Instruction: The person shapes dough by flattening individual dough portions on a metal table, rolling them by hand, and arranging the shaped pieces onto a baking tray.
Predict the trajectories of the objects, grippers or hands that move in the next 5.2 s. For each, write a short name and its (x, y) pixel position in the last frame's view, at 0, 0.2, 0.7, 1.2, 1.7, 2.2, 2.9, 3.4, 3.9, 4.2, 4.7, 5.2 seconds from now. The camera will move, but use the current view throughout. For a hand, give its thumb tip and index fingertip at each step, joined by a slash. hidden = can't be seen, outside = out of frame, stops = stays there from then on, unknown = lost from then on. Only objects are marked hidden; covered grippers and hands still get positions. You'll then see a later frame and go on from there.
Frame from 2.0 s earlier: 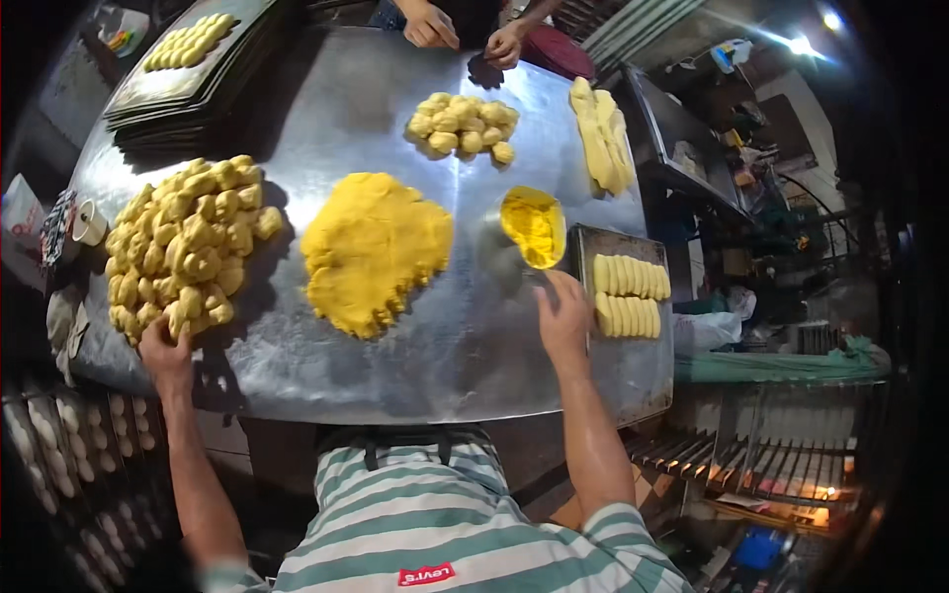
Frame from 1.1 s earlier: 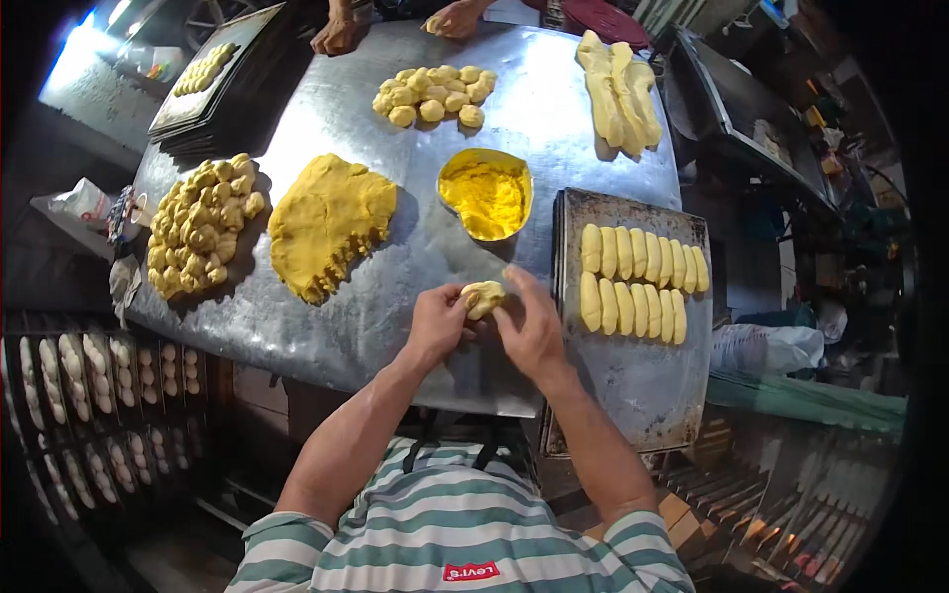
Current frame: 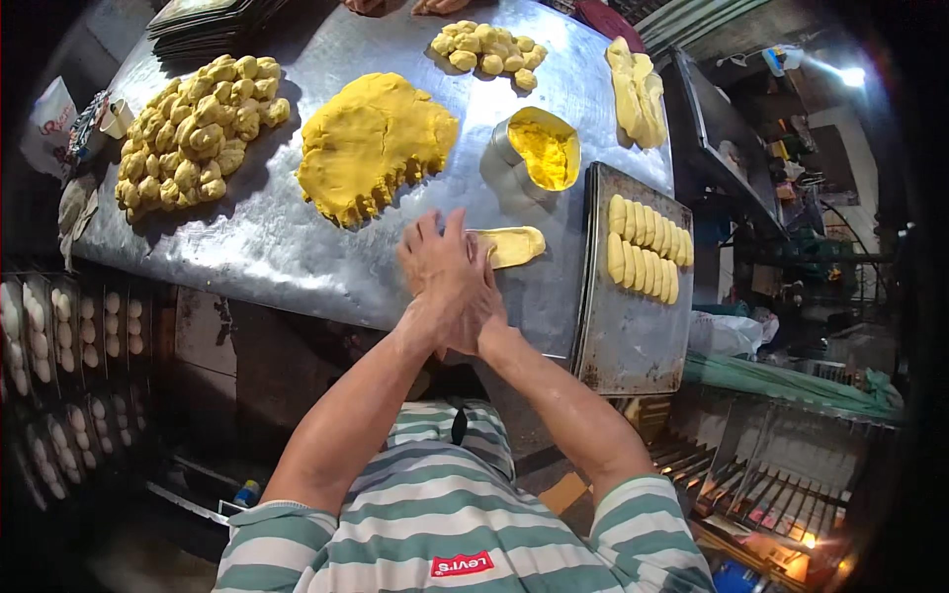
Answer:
pale yellow dough portion: (507, 246) (505, 245) (495, 246) (495, 246) (506, 245) (501, 247) (477, 248) (467, 245) (469, 247) (443, 258) (684, 280) (675, 281)
left hand: (479, 245)/(463, 217) (462, 230)/(442, 188) (310, 283)/(294, 243) (266, 269)/(254, 232) (458, 251)/(476, 235) (475, 264)/(497, 242) (449, 324)/(450, 260) (416, 326)/(423, 269) (267, 292)/(275, 269) (293, 277)/(302, 250) (353, 290)/(362, 264) (221, 175)/(223, 155)
right hand: (427, 314)/(445, 244) (486, 287)/(508, 236) (362, 232)/(359, 212) (348, 236)/(358, 228) (516, 277)/(533, 257) (500, 279)/(514, 261) (478, 256)/(506, 229) (473, 251)/(503, 229) (475, 255)/(510, 239) (430, 274)/(461, 246) (678, 274)/(677, 270) (670, 278)/(677, 265)

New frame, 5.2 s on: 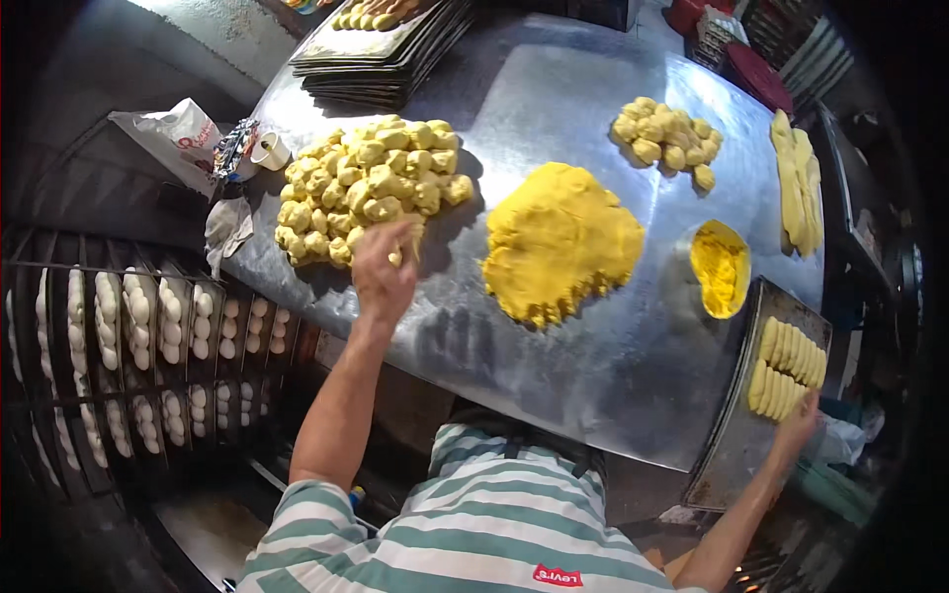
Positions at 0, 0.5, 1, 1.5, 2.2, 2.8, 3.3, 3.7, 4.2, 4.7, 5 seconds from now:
pale yellow dough portion: (397, 245) (370, 199) (562, 309) (686, 363) (683, 357) (677, 364) (678, 365) (678, 365) (676, 365) (671, 366) (665, 366)
left hand: (409, 246)/(412, 227) (384, 195)/(374, 186) (554, 323)/(553, 282) (668, 355)/(669, 343) (653, 353)/(652, 344) (650, 339)/(642, 296) (542, 348)/(546, 310) (455, 323)/(455, 284) (631, 364)/(652, 349) (624, 413)/(647, 368) (616, 424)/(635, 365)
right hand: (803, 399)/(812, 385) (725, 347)/(732, 334) (697, 316)/(709, 305) (673, 397)/(694, 358) (634, 407)/(682, 349) (632, 408)/(663, 349) (581, 315)/(581, 293) (580, 321)/(581, 303) (674, 385)/(694, 361) (678, 367)/(708, 344) (675, 359)/(704, 342)

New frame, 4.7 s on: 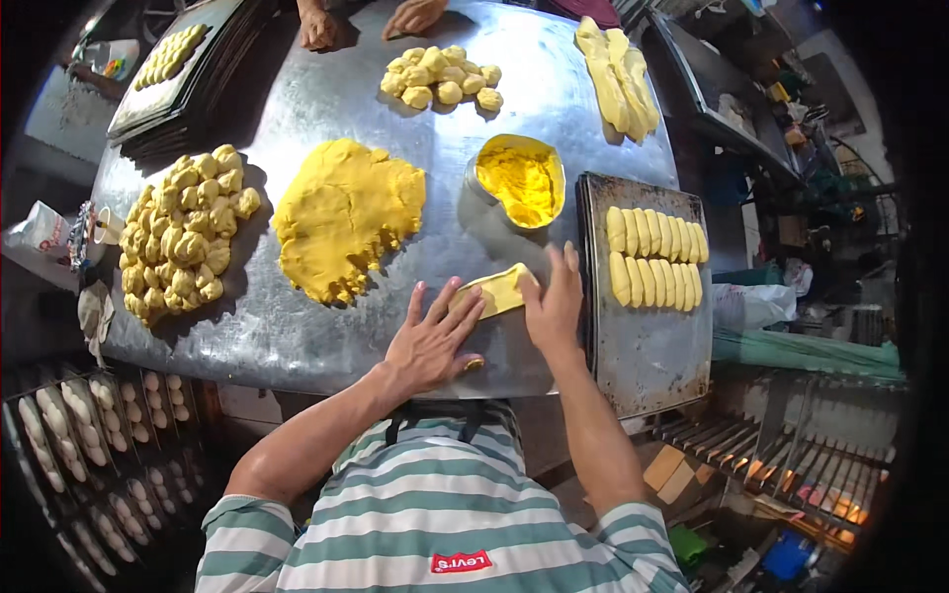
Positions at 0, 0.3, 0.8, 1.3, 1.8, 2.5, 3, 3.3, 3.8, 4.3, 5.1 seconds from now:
pale yellow dough portion: (497, 292) (493, 294) (479, 296) (471, 299) (448, 316) (692, 282) (700, 288) stops
pale yellow dough portion: hidden hidden hidden hidden hidden hidden (176, 245) (187, 238) (194, 256) (513, 291) (504, 274)
left hand: (476, 356)/(480, 303) (472, 369)/(464, 305) (454, 364)/(446, 305) (371, 377)/(372, 343) (280, 362)/(275, 336) (335, 376)/(327, 353) (175, 262)/(170, 250) (190, 235)/(182, 236) (194, 269)/(180, 248) (509, 295)/(505, 275) (478, 282)/(478, 272)
right hand: (515, 290)/(539, 257) (511, 284)/(538, 257) (480, 296)/(501, 265) (478, 293)/(504, 266) (447, 325)/(479, 291) (690, 274)/(689, 266) (652, 272)/(660, 254) (602, 265)/(610, 244) (556, 243)/(561, 221) (533, 242)/(538, 217) (479, 340)/(506, 269)

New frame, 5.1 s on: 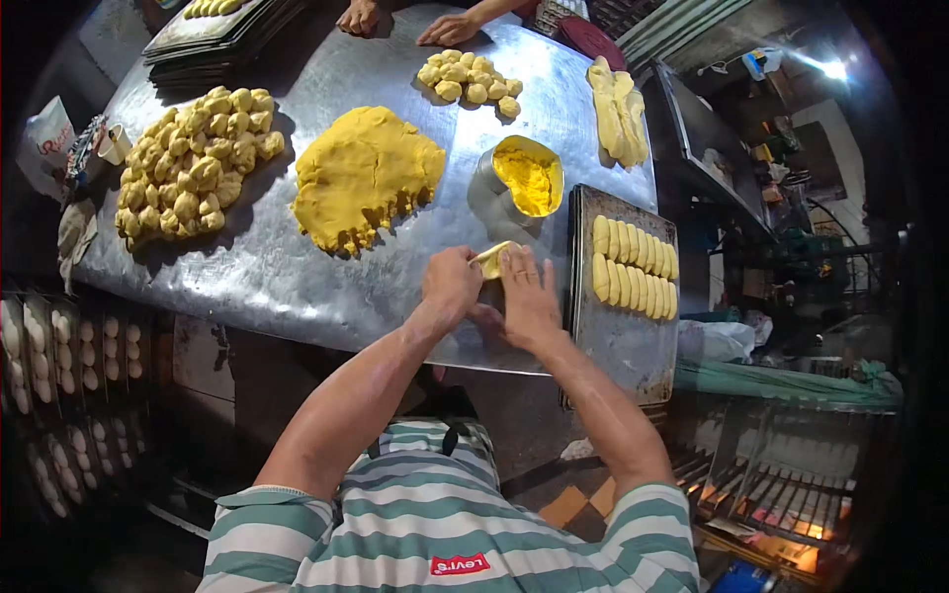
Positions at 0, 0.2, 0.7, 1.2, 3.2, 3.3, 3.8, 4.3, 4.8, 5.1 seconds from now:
pale yellow dough portion: (498, 259) (489, 261) (484, 262) (483, 262) (446, 270) (453, 268) (447, 269) (435, 277) (605, 303) (586, 308)
left hand: (473, 264)/(473, 257) (464, 265)/(460, 258) (443, 254)/(422, 210) (345, 273)/(335, 224) (434, 342)/(423, 280) (432, 343)/(423, 279) (356, 343)/(360, 296) (267, 307)/(267, 281) (337, 307)/(337, 280) (333, 312)/(332, 283)
right hand: (467, 318)/(500, 256) (456, 324)/(489, 260) (485, 281)/(503, 241) (407, 218)/(409, 197) (461, 269)/(486, 240) (462, 265)/(492, 237) (450, 272)/(477, 246) (433, 293)/(466, 264) (582, 308)/(591, 299) (579, 316)/(591, 309)

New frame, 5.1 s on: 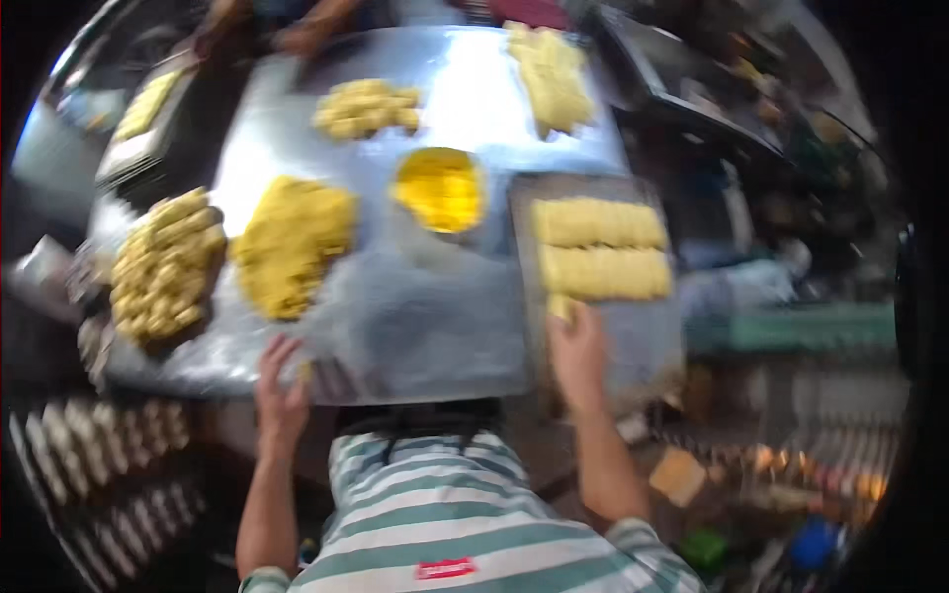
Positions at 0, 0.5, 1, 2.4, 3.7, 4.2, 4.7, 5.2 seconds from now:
pale yellow dough portion: hidden (172, 313) (179, 311) (430, 296) (429, 303) (447, 295) (438, 299) (409, 317)
left hand: (302, 367)/(296, 341) (189, 307)/(181, 301) (180, 321)/(174, 308) (430, 301)/(430, 297) (263, 351)/(244, 321) (430, 301)/(440, 283) (435, 352)/(437, 308) (430, 392)/(417, 334)
right hand: (562, 319)/(578, 307) (519, 304)/(532, 284) (466, 240)/(472, 222) (434, 367)/(437, 300) (342, 307)/(338, 290) (462, 327)/(475, 297) (457, 323)/(468, 295) (435, 306)/(452, 273)

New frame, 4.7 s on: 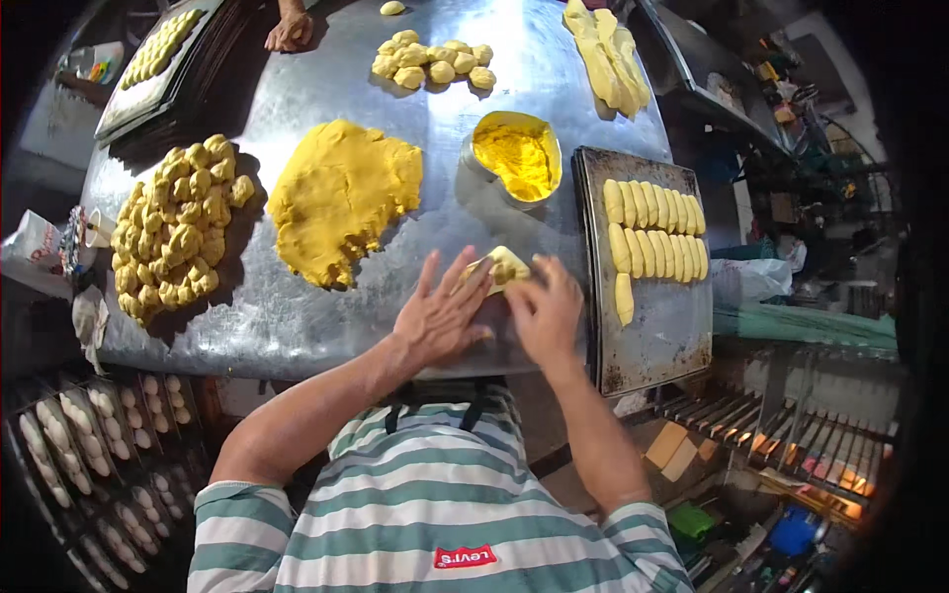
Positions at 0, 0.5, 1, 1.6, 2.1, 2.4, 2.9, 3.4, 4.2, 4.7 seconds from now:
pale yellow dough portion: (497, 270) (466, 288) (459, 295) (464, 288) (639, 299) (638, 298) (639, 306) stops
pale yellow dough portion: hidden hidden hidden hidden hidden hidden (183, 244) (259, 264) (511, 261) (516, 256)
left hand: (484, 324)/(488, 278) (480, 366)/(465, 306) (447, 377)/(442, 342) (318, 361)/(320, 341) (373, 356)/(380, 337) (353, 352)/(350, 335) (192, 245)/(179, 233) (265, 276)/(251, 256) (491, 260)/(492, 255) (494, 270)/(491, 260)
right hand: (507, 294)/(518, 266) (483, 275)/(501, 242) (465, 295)/(478, 262) (465, 299)/(489, 265) (617, 302)/(629, 284) (625, 301)/(637, 284) (555, 273)/(575, 245) (543, 216)/(548, 196) (511, 310)/(515, 263) (499, 321)/(514, 257)

